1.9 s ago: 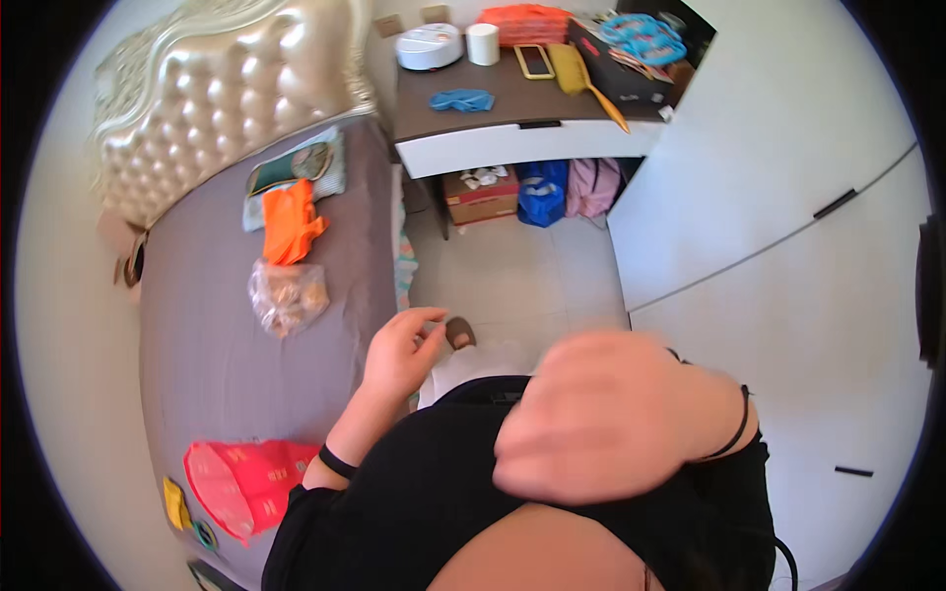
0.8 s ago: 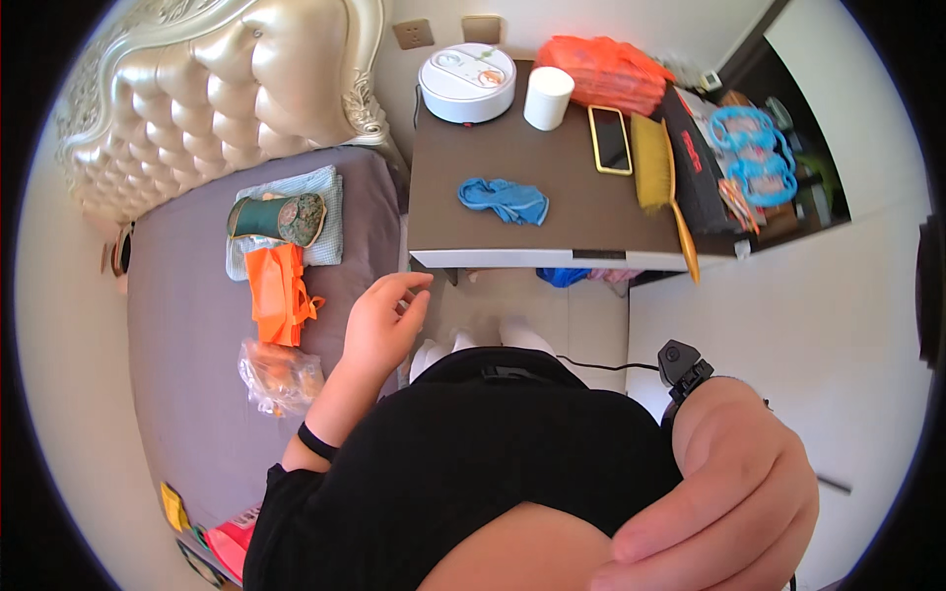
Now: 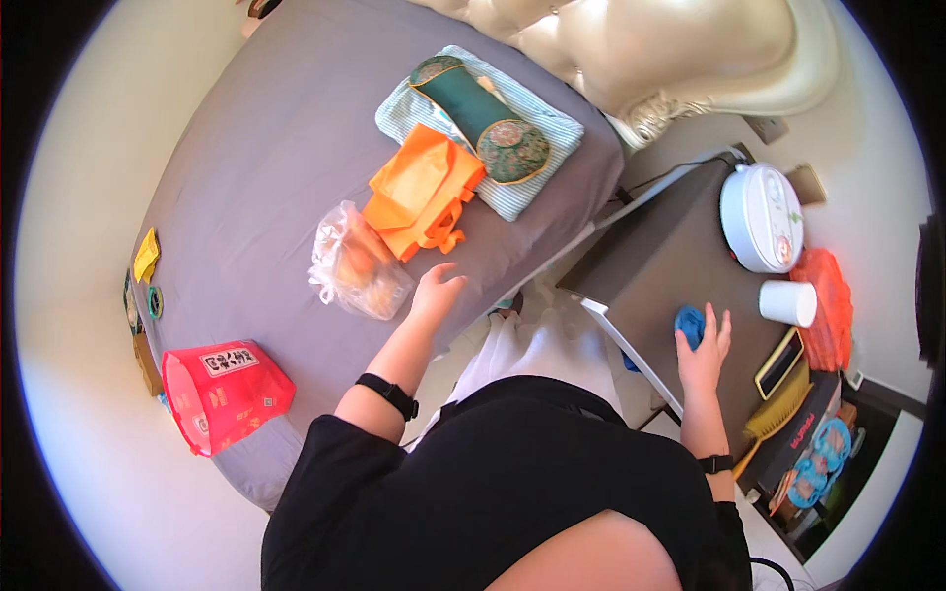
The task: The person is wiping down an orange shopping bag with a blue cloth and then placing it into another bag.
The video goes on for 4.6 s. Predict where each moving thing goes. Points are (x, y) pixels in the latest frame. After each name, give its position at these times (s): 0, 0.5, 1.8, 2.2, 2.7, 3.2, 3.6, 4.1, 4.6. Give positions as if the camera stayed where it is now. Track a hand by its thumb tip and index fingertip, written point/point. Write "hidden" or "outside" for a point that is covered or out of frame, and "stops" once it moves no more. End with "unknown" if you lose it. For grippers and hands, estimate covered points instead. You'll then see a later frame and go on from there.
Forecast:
orange shopping bag with white lettering: (423, 186) (428, 190) (612, 206) (684, 332) (692, 341) (678, 339) (679, 339) stops
blue cloth: (689, 325) (700, 345) (673, 347) (740, 385) (663, 311) (704, 311) (709, 321) (679, 316) (654, 315)
left hand: (465, 281)/(454, 266) (398, 192)/(385, 177) (520, 173)/(525, 138) (674, 296)/(688, 266) (630, 350)/(646, 307) (629, 348)/(643, 284) unknown
right hand: (682, 333)/(706, 305) (688, 353)/(720, 338) (673, 369)/(685, 347) (742, 386)/(765, 369) (670, 334)/(672, 306) (698, 332)/(708, 308) (700, 339)/(699, 319) (676, 335)/(678, 315) (645, 338)/(643, 320)

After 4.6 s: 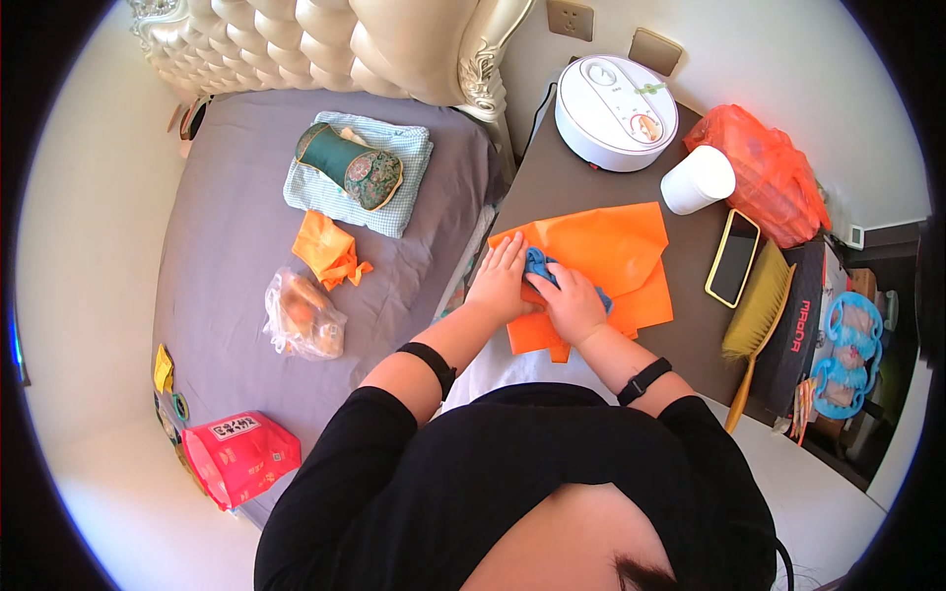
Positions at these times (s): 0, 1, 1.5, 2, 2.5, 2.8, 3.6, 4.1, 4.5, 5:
orange shopping bag with white lettering: (586, 278) (598, 274) (591, 293) (598, 303) (598, 296) (598, 293) (582, 297) stops
blue cloth: (542, 267) (543, 268) (542, 292) (576, 260) (654, 242) (560, 253) (644, 259) (614, 269) (555, 304) (602, 287)
right hand: (545, 295)/(534, 276) (553, 291)/(537, 273) (554, 320)/(536, 300) (573, 290)/(571, 261) (647, 266)/(654, 242) (564, 282)/(557, 260) (639, 286)/(638, 258) (623, 296)/(618, 272) (568, 328)/(558, 304) (606, 319)/(596, 293)

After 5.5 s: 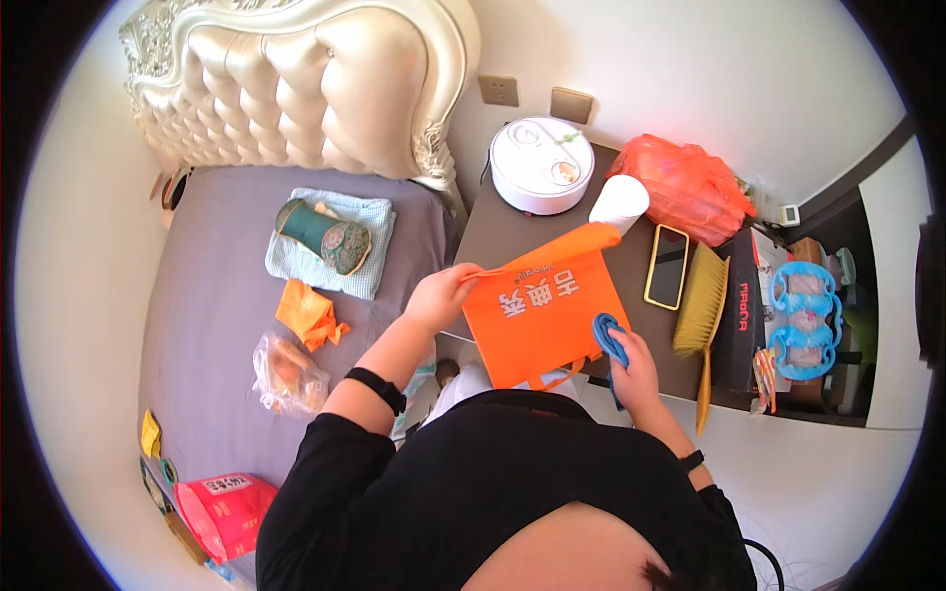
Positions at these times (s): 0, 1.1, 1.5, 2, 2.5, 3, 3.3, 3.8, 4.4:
orange shopping bag with white lettering: (544, 307) (521, 300) (523, 302) (527, 302) (520, 305) (525, 301) (528, 299) (534, 313) (527, 314)
blue cloth: (609, 338) (557, 304) (532, 306) (493, 298) (531, 286) (603, 295) (497, 293) (608, 292) (536, 237)
left hand: (474, 283)/(476, 271) (483, 352)/(494, 314) (486, 358)/(488, 303) stops
right hand: (615, 357)/(611, 334) (554, 326)/(559, 304) (541, 328)/(532, 305) (499, 318)/(490, 294) (533, 308)/(528, 283) (598, 321)/(603, 290) (504, 311)/(495, 292) (602, 314)/(605, 284) (538, 257)/(531, 235)

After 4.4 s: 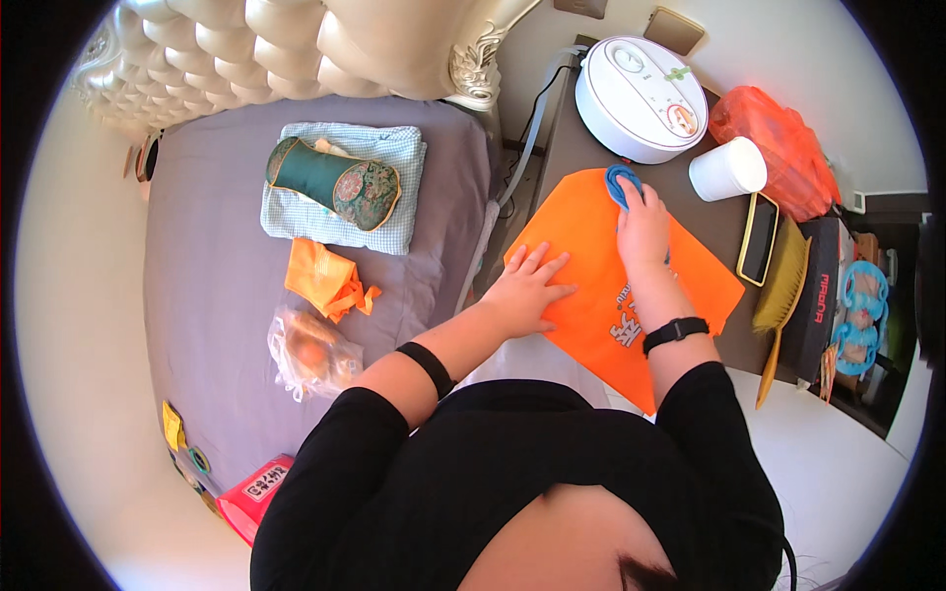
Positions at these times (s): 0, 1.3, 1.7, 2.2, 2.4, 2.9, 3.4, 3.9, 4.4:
blue cloth: (622, 185) (675, 315) (683, 307) (576, 303) (688, 306) (652, 291) (563, 318) (656, 234) (691, 218)
left hand: (551, 328)/(574, 289) (559, 314)/(571, 277) (554, 289)/(577, 268) (546, 287)/(569, 268) (552, 292)/(573, 267) (550, 285)/(561, 259) (589, 272)/(606, 241) (593, 290)/(604, 249) unknown
right hand: (623, 210)/(616, 183) (670, 336)/(673, 308) (677, 324)/(684, 300) (588, 327)/(574, 306) (674, 325)/(682, 299) (648, 317)/(654, 289) (572, 338)/(553, 325) (660, 258)/(654, 232) (693, 244)/(692, 212)

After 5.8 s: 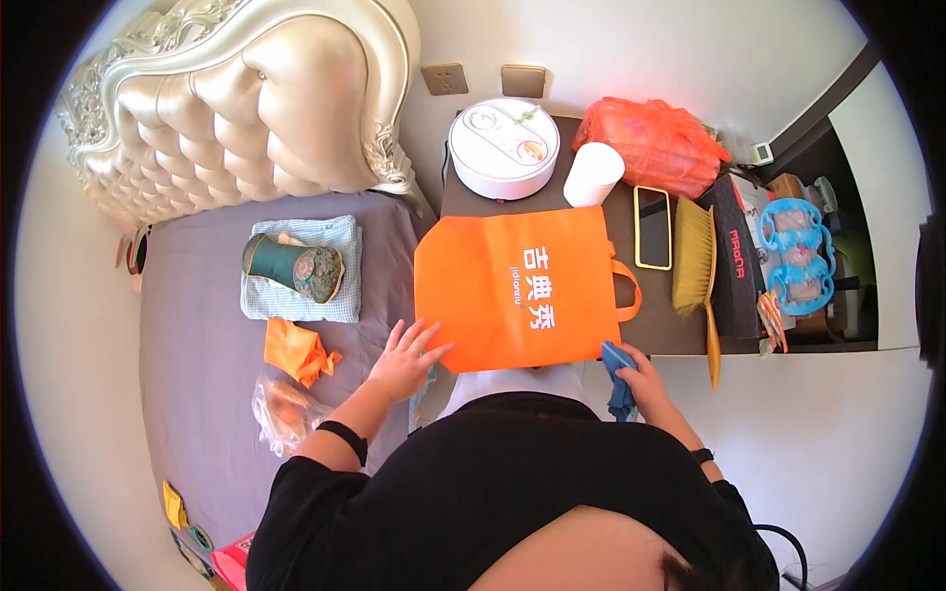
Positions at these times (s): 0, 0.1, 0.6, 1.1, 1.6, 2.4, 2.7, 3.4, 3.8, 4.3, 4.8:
orange shopping bag with white lettering: (517, 290) (513, 289) (504, 305) (513, 317) (519, 286) (532, 291) (529, 289) (526, 283) (528, 286) (528, 287) hidden
blue cloth: (619, 378) (616, 375) (627, 400) (678, 407) (599, 360) (486, 297) (566, 248) (480, 268) (485, 235) (464, 257) (575, 240)
left hand: (429, 369)/(448, 347) (431, 358)/(450, 337) (415, 338)/(430, 322) (374, 271)/(383, 255) (451, 227)/(448, 224) (509, 354)/(505, 310) (516, 352)/(520, 307) stops
right hand: (619, 373)/(615, 349) (617, 361)/(614, 339) (640, 378)/(629, 378) (702, 403)/(701, 353) (600, 347)/(607, 321) (500, 317)/(481, 295) (579, 268)/(567, 242) (491, 288)/(474, 277) (498, 250)/(480, 234) (478, 271)/(458, 264) (578, 258)/(569, 239)

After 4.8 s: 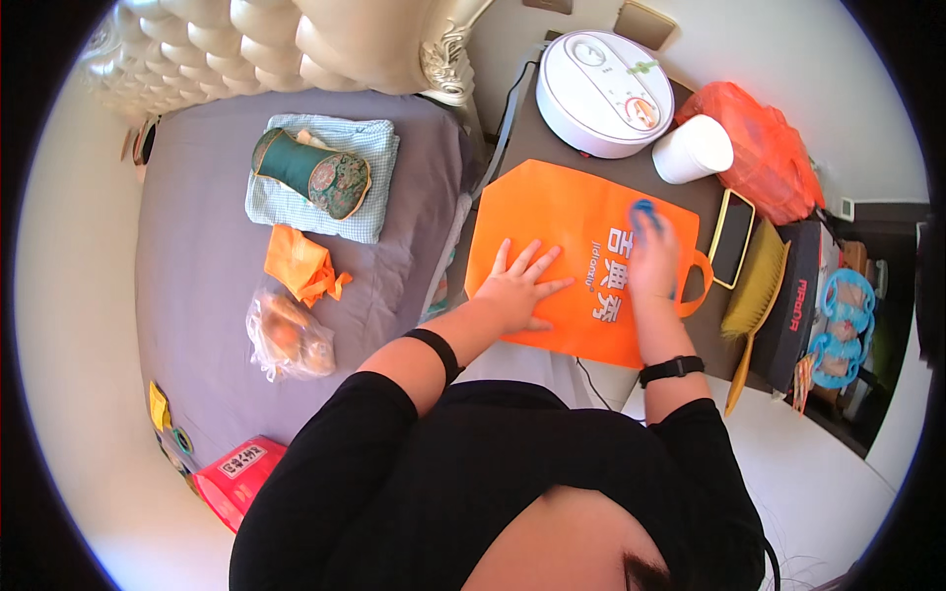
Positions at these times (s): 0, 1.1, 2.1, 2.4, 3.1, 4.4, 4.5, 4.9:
blue cloth: (645, 219) (663, 293) (568, 275) (520, 283) (584, 282) (663, 212) (626, 205) (570, 198)
right hand: (642, 238)/(639, 215) (651, 314)/(657, 283) (563, 300)/(567, 271) (528, 311)/(520, 285) (583, 304)/(580, 280) (667, 232)/(666, 205) (624, 224)/(623, 205) (580, 217)/(569, 197)

